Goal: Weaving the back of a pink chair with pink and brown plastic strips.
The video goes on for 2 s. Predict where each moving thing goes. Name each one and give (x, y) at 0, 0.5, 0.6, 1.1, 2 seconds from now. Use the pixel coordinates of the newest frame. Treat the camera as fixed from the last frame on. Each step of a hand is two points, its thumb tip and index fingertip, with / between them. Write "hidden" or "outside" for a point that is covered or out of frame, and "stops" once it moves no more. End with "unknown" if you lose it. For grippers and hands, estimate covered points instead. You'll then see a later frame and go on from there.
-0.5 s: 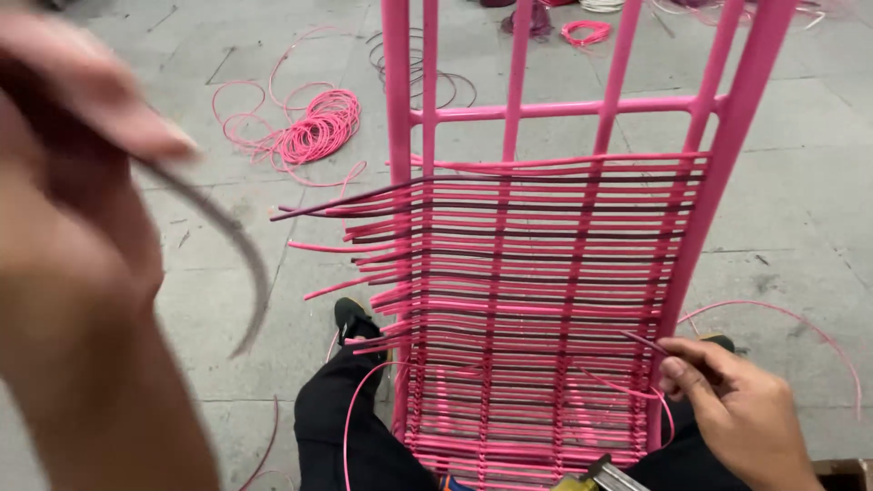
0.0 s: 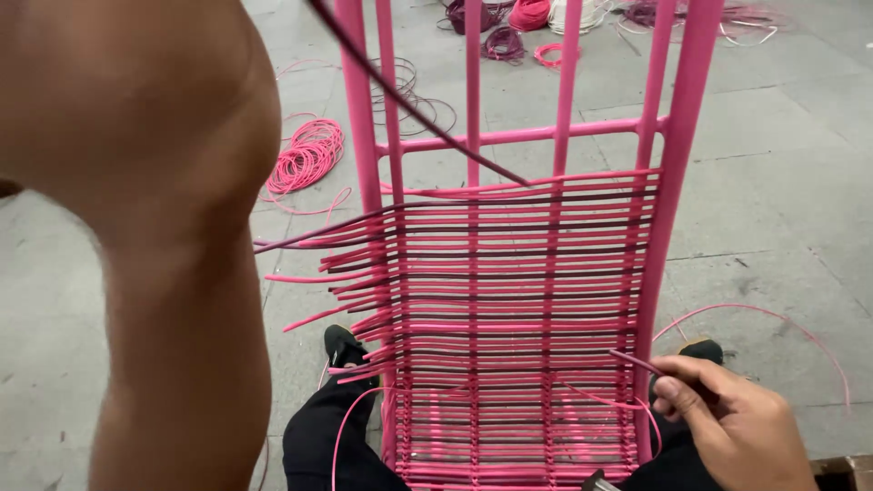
brown plastic strip: (396, 98) (361, 126) (612, 350) (532, 214) (489, 176)
right hand: (668, 381)/(659, 360) (649, 364)/(643, 346) (643, 354)/(635, 336) (638, 230)/(673, 176) (644, 227)/(646, 198)

